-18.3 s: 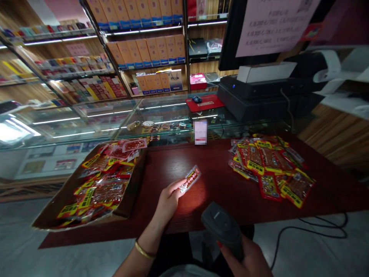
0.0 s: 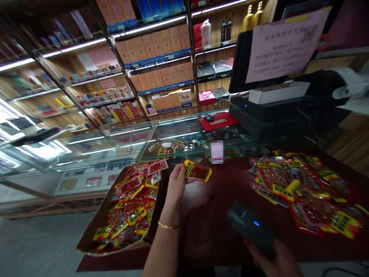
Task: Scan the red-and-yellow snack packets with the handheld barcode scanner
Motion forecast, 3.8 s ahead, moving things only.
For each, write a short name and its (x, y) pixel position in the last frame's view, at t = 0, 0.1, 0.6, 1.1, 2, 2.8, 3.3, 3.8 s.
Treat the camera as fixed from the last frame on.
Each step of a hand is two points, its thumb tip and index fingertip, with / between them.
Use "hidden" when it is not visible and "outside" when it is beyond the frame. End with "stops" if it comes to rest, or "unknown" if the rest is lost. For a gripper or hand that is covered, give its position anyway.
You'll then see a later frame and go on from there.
black handheld barcode scanner: hidden (252, 227) (261, 234) (261, 234) (252, 231) hidden hidden (252, 235)
red-and-yellow snack packet: (198, 172) (207, 186) (223, 228) (208, 206) (201, 208) (245, 178) stops
red snack packet: hidden hidden hidden hidden hidden hidden (133, 190) (123, 188)
left hand: (186, 166)/(188, 168) (194, 179)/(195, 182) (191, 208)/(201, 205) (206, 216)/(207, 209) (200, 212)/(206, 202) (203, 176)/(203, 166) (141, 200)/(134, 187) (129, 196)/(125, 190)

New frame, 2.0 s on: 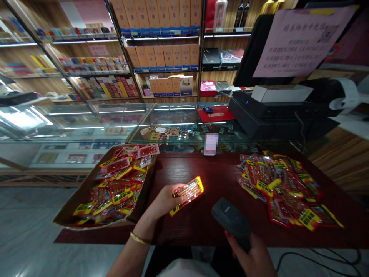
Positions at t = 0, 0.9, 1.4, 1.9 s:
red-and-yellow snack packet: (187, 195) (233, 172) stops
red snack packet: hidden hidden (118, 172) (107, 169)
left hand: (185, 200)/(192, 191) (193, 166)/(194, 157) (126, 183)/(119, 169) (113, 177)/(109, 171)

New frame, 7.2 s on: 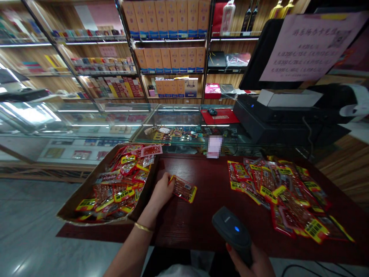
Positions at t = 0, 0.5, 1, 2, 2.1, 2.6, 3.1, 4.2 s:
black handheld barcode scanner: hidden (231, 226) (235, 226) (237, 224) (229, 217) (222, 204) (230, 211) (246, 225)
red-and-yellow snack packet: (183, 189) (187, 192) (186, 192) (192, 191) (194, 193) (199, 194) (201, 194) (222, 174)
left hand: (175, 179)/(175, 180) (179, 190)/(180, 184) (179, 191)/(180, 185) (185, 192)/(187, 186) (187, 191)/(188, 187) (191, 193)/(193, 188) (193, 193)/(196, 189) (218, 172)/(217, 168)

